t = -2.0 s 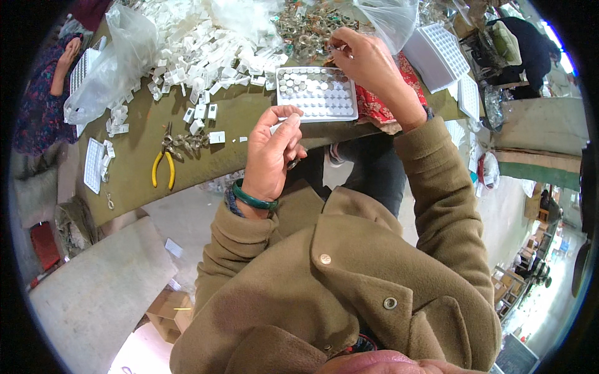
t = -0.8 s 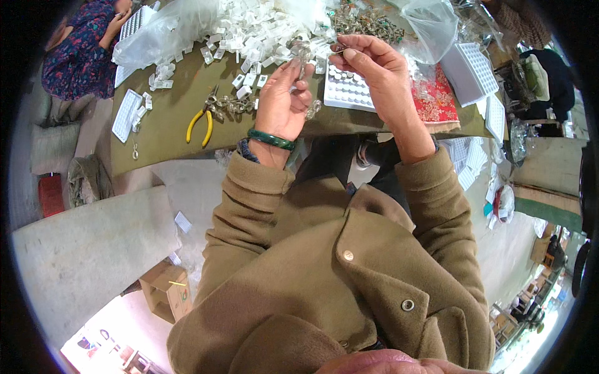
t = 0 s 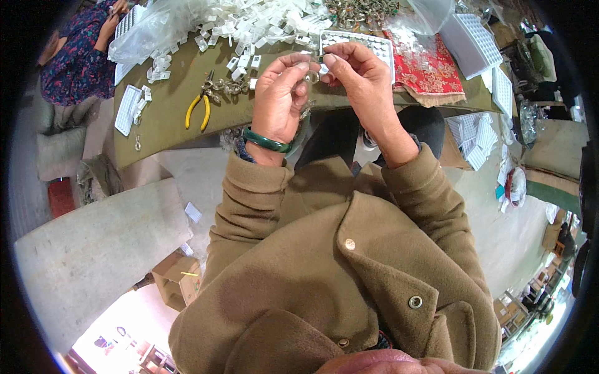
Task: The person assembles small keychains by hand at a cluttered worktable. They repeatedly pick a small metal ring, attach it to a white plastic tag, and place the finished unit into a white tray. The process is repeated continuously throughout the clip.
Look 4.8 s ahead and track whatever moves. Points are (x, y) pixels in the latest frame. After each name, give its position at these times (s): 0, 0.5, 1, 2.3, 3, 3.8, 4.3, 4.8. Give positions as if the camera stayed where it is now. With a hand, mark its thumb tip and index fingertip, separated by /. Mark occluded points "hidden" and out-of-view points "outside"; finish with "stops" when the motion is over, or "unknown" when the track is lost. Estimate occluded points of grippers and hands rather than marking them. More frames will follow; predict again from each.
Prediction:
coiled LED wire with green circuit board: (317, 61) (331, 69) (350, 74) (363, 65) (360, 57) (339, 113) (345, 103) (353, 88)
coiled LED wire with green circuit board: (311, 75) (323, 62) (337, 79) (353, 81) (308, 78) (297, 75) stops
white battery case with attached LED wire: (304, 108) (314, 114) (329, 108) (312, 90) (281, 86) (322, 135) (327, 135) (323, 104)
left hand: (300, 64)/(304, 56) (309, 71)/(313, 63) (325, 83)/(332, 71) (337, 83)/(334, 71) (296, 76)/(285, 54) (317, 85)/(328, 85) (336, 99)/(337, 101) (345, 95)/(344, 92)
right hand: (330, 58)/(326, 53) (337, 85)/(336, 69) (366, 73)/(356, 65) (372, 67)/(373, 56) (366, 62)/(368, 50) (354, 101)/(345, 95) (358, 97)/(350, 86) (356, 92)/(356, 88)

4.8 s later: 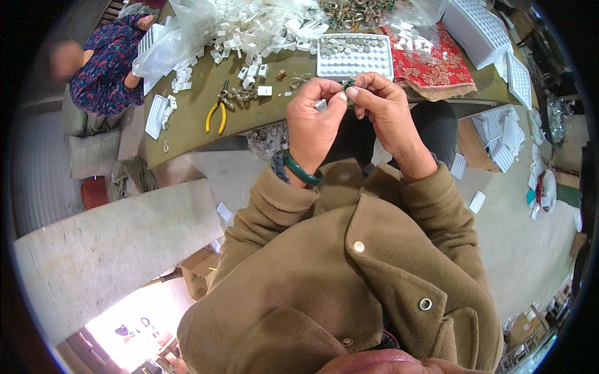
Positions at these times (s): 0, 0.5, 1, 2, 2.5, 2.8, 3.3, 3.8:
coiled LED wire with green circuit board: (348, 87) (348, 88) (338, 107) (340, 112) (359, 116) (342, 117) (350, 126) (344, 127)
white hinged plastic battery case: hidden hidden hidden (253, 56) (342, 92) (340, 94) (335, 87) (336, 84)
white battery case with attached LED wire: (320, 105) (305, 100) (307, 101) (317, 104) (322, 106) (323, 120) (312, 105) hidden
left hand: (341, 95)/(340, 91) (331, 88)/(332, 80) (334, 96)/(335, 93) (269, 50)/(262, 51) (347, 107)/(346, 89) (333, 98)/(338, 91) (329, 95)/(330, 84) (328, 96)/(329, 82)
right hand: (351, 90)/(352, 87) (358, 90)/(357, 81) (349, 108)/(347, 98) (343, 105)/(347, 98) (352, 91)/(353, 89) (351, 93)/(354, 87) (351, 96)/(347, 97) (345, 103)/(345, 103)

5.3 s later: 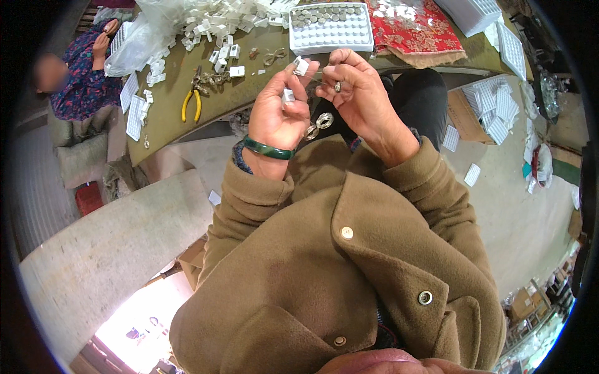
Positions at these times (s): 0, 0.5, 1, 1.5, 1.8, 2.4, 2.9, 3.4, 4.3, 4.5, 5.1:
coiled LED wire with green circuit board: (335, 86) (335, 66) (354, 74) (340, 76) (337, 74) (341, 79) (344, 75) (349, 68) (348, 71) (347, 74) (344, 84)
white hinged plastic battery case: (300, 67) (311, 57) (329, 60) (323, 59) (317, 62) (329, 58) (331, 56) (328, 49) (329, 48) (338, 39) (338, 65)
white battery case with attached LED wire: (288, 96) (300, 83) (325, 96) (320, 94) (310, 92) (314, 87) (315, 83) (318, 79) (320, 82) (325, 81) (335, 116)
left hand: (283, 68)/(296, 61) (298, 58)/(312, 54) (325, 64)/(333, 60) (319, 61)/(326, 57) (311, 61)/(320, 59) (320, 60)/(330, 58) (322, 57)/(331, 54) (321, 53)/(326, 48) (322, 52)/(328, 50) (332, 48)/(337, 44) (334, 72)/(339, 67)
right hand: (329, 67)/(332, 61) (379, 29)/(376, 24) (346, 19)/outside (338, 40)/(337, 13) (342, 41)/(334, 20) (366, 30)/(365, 24) (366, 37)/(365, 29) (361, 27)/(355, 20) (359, 25)/(359, 19) (355, 45)/(358, 35) (352, 72)/(349, 66)

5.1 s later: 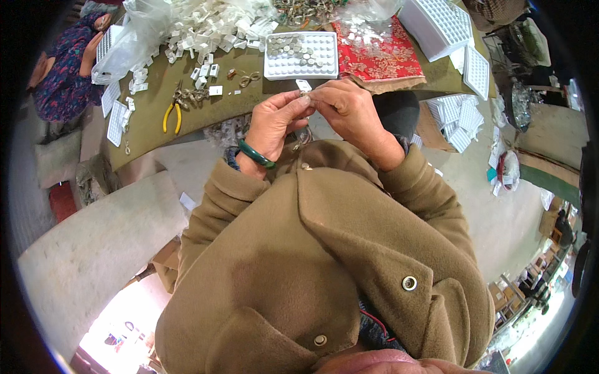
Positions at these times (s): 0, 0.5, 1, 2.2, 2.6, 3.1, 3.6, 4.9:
coiled LED wire with green circuit board: (309, 108) (307, 114) hidden hidden hidden (303, 118) (315, 106) (316, 129)
white hinged plastic battery case: (305, 92) (295, 87) (293, 82) (292, 88) (292, 86) (301, 89) (304, 78) (326, 96)
white battery case with attached LED wire: (299, 136) (286, 114) (283, 112) (270, 115) (281, 120) (284, 122) (297, 112) (306, 120)
left hand: (301, 98)/(306, 92) (290, 86)/(298, 89) (288, 87)/(296, 81) (290, 100)/(291, 84) (285, 94)/(293, 86) (285, 90)/(300, 89) (293, 74)/(310, 83) (322, 94)/(336, 101)
right hand: (316, 99)/(314, 94) (325, 65)/(326, 58) (324, 63)/(320, 52) (298, 89)/(302, 64) (293, 80)/(287, 87) (301, 74)/(289, 76) (308, 89)/(302, 65) (351, 65)/(350, 60)

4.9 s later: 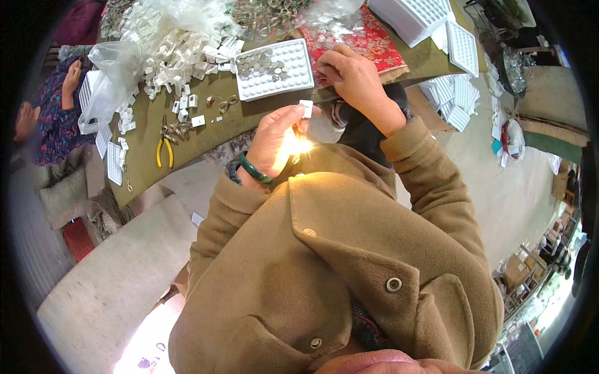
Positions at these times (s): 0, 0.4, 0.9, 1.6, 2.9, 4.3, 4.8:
coiled LED wire with green circuit board: (301, 144) (300, 139) (284, 147) (260, 151) (187, 125) (169, 133) (169, 133)
coiled LED wire with green circuit board: (226, 103) (226, 103) (226, 103) (226, 103) hidden (260, 111) (259, 108)
white hinged plastic battery case: (305, 108) (297, 101) (285, 101) (267, 112) (173, 113) (167, 122) (167, 122)
white battery case with attached LED wire: (289, 137) (284, 131) (273, 142) (255, 152) hidden hidden hidden
left hand: (300, 108)/(317, 111) (284, 100)/(306, 99) (268, 104)/(289, 100) (254, 111)/(265, 113) (173, 113)/(171, 104) (248, 108)/(247, 104) (222, 86)/(225, 77)
right hand: (327, 68)/(325, 63) (331, 63)/(323, 60) (299, 85)/(294, 85) (279, 106)/(275, 102) (218, 99)/(216, 97) (254, 102)/(254, 97) (268, 93)/(267, 90)

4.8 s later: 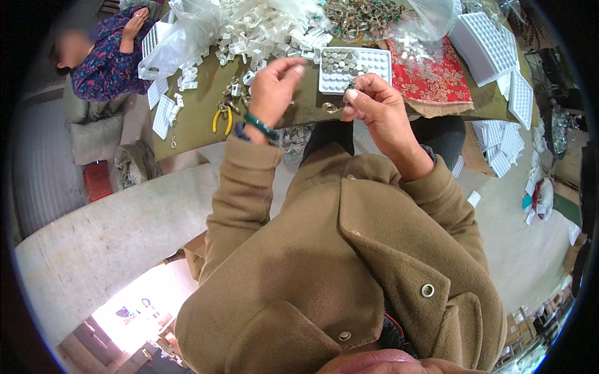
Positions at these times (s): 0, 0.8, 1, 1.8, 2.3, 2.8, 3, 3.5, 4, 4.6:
coiled LED wire with green circuit board: (336, 103) (352, 108) (346, 111) (342, 119) (344, 118) (346, 110) (342, 107) (351, 106) (358, 133) (362, 124)
white hinged plastic battery case: hidden (329, 85) (328, 85) (324, 79) (333, 78) (321, 89) (319, 87) (325, 92) (342, 108) (347, 104)
left hand: (302, 72)/(307, 65) (320, 89)/(321, 78) (324, 89)/(325, 73) (322, 90)/(323, 77) (332, 95)/(331, 83) (314, 92)/(323, 86) (310, 91)/(321, 83) (309, 95)/(322, 90) (340, 114)/(348, 109) (342, 109)/(351, 106)
right hand: (350, 92)/(350, 88) (346, 80)/(346, 79) (339, 87)/(340, 86) (339, 92)/(338, 93) (338, 95)/(338, 96) (343, 98)/(345, 91) (341, 98)/(347, 94) (344, 106)/(351, 99) (374, 76)/(374, 72) (381, 73)/(382, 65)

